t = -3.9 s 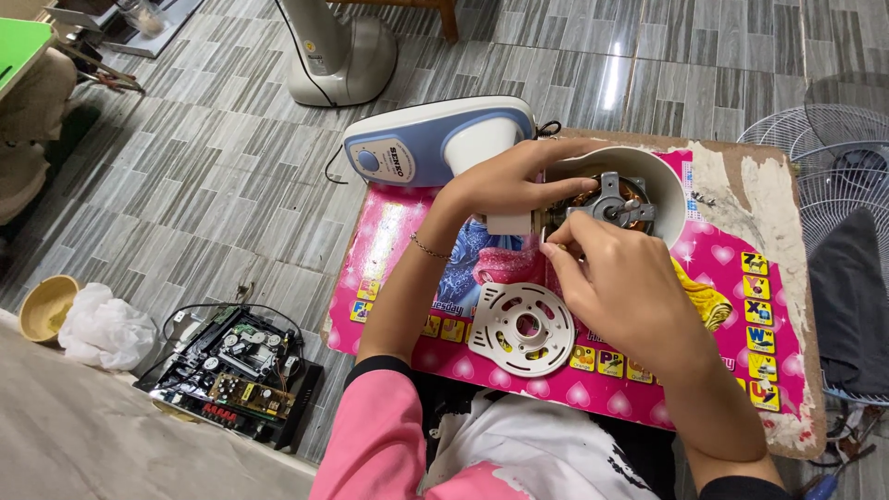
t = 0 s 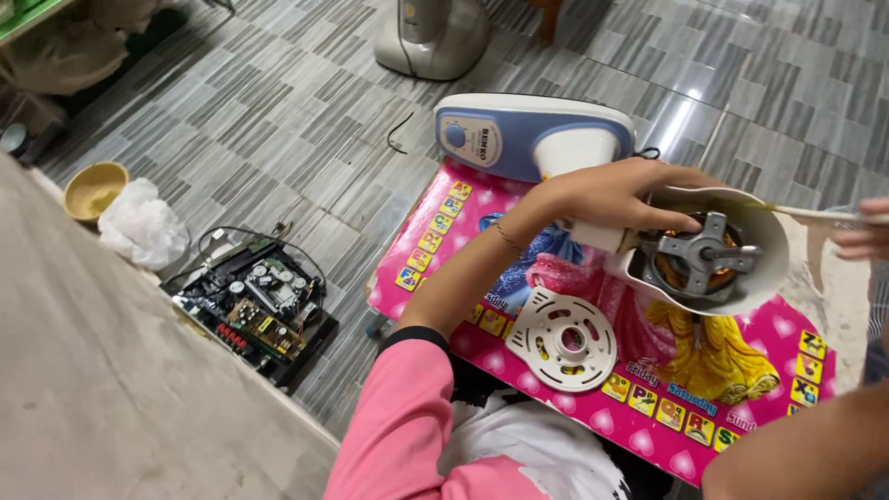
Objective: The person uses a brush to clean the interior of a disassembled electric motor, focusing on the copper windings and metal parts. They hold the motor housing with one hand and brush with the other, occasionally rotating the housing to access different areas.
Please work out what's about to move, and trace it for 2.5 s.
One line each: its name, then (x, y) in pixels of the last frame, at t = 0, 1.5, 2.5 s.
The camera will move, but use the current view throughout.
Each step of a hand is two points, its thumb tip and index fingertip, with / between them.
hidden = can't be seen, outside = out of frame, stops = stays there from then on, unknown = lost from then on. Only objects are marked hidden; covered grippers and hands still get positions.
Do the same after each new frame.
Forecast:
white-handled paintbrush: (813, 215) (754, 221) (806, 237)
disassembled fan with open motor housing: (697, 253) (719, 273) (721, 279)
left hand: (690, 226)/(718, 196) (709, 249)/(749, 220) (716, 255)/(737, 227)
right hand: outside/(860, 202) (778, 236)/(786, 212) (838, 225)/(862, 218)

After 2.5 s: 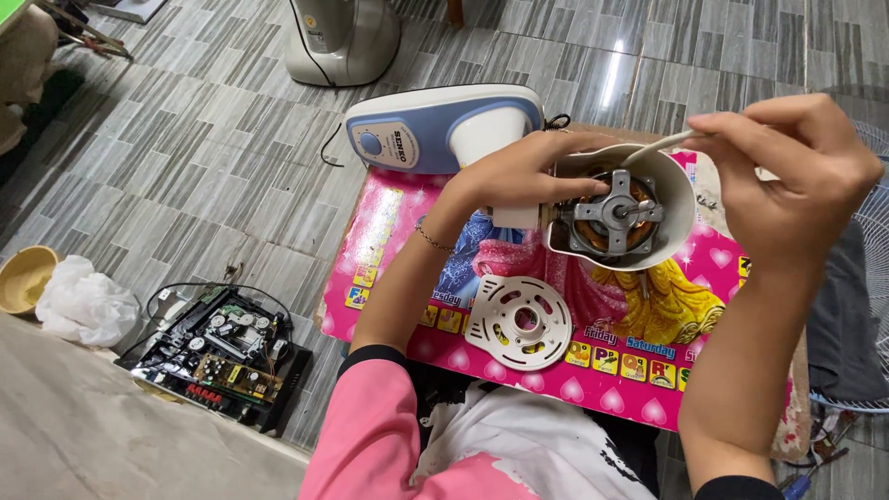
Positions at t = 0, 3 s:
white-handled paintbrush: (667, 143) (697, 122)
disassembled fan with open motor housing: (614, 208) (653, 178)
left hand: (599, 190)/(612, 152) (624, 158)/(667, 111)
right hand: (689, 122)/(703, 109) (771, 133)/(751, 113)

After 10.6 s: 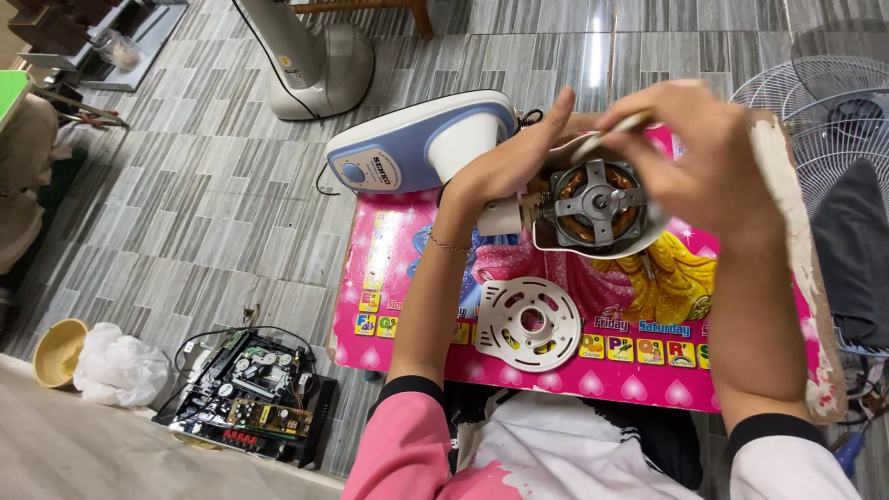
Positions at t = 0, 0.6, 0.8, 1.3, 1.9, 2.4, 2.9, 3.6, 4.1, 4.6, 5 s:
white-handled paintbrush: (600, 140) (706, 87) (682, 87) (694, 77) (716, 87) (774, 126) (754, 117) (735, 101) (730, 100) (724, 106) (747, 104)
left hand: (564, 99)/(604, 119) (560, 101)/(606, 127) (569, 103)/(601, 125) (571, 107)/(601, 132) (573, 111)/(597, 133) (571, 109)/(596, 135) (569, 114)/(574, 128) (549, 479)/(580, 473) unknown
right hand: (605, 142)/(605, 128) (750, 57)/(764, 52) (722, 50)/(729, 49) (780, 15)/(780, 12) (817, 10)/(820, 5) (863, 36)/(834, 30) (875, 54)/(834, 37) (786, 65)/(805, 55) (786, 59)/(790, 52) (791, 69)/(782, 58) (815, 64)/(812, 52)

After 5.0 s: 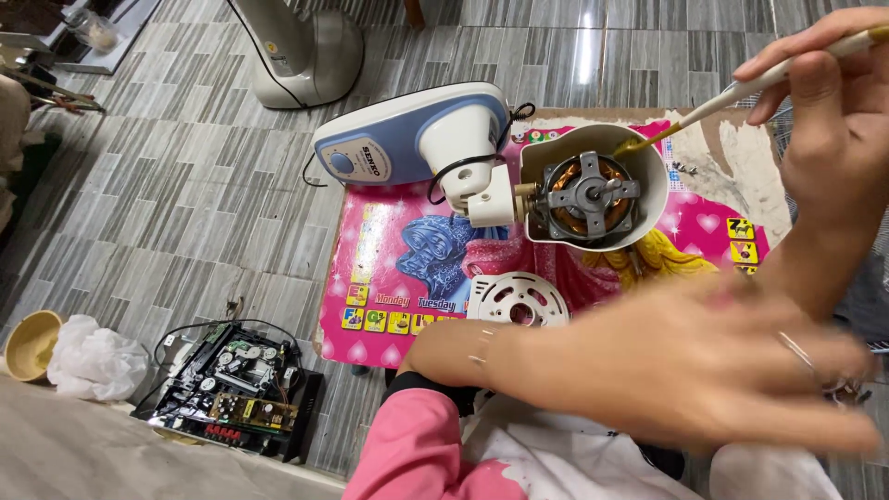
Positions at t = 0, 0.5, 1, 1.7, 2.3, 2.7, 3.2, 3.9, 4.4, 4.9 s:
white-handled paintbrush: (743, 90) (736, 85) (729, 85) (726, 78) (717, 81) (724, 78) (743, 74) (705, 77) (687, 85) (675, 87)
disassembled fan with open motor housing: (593, 187) (593, 187) (593, 187) (593, 187) (593, 187) (593, 187) (593, 187) (610, 179) stops
left hand: (789, 411)/(861, 429) (874, 441)/(848, 416) (883, 466)/(828, 416) (886, 468)/(829, 409) (888, 470)/(833, 410) (888, 471)/(830, 412) (685, 254)/(682, 198) (672, 197)/(634, 119) (675, 187)/(623, 127) (669, 182)/(637, 104)
right hand: (809, 49)/(807, 38) (805, 41)/(797, 37) (792, 43)/(785, 39) (799, 31)/(790, 25) (785, 32)/(777, 27) (790, 30)/(782, 27) (783, 41)/(798, 30) (735, 53)/(744, 46) (712, 56)/(714, 59) (696, 58)/(692, 66)

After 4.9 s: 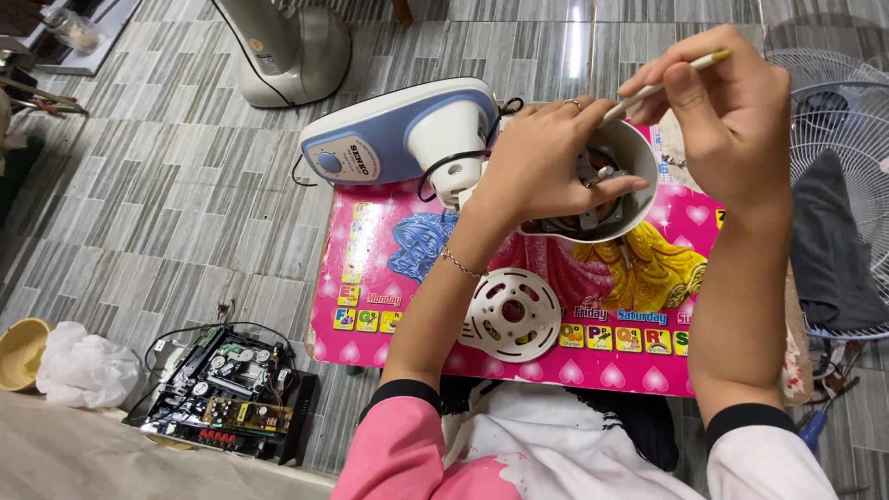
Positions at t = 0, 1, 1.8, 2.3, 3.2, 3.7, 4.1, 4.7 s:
white-handled paintbrush: (646, 93) (644, 91) (647, 91) (651, 90) (677, 95) (670, 93) (641, 104) (703, 104)
right hand: (665, 65)/(661, 73) (662, 64)/(660, 70) (665, 63)/(660, 69) (669, 60)/(662, 68) (694, 60)/(690, 73) (686, 58)/(674, 72) (643, 75)/(643, 87) (730, 78)/(722, 78)

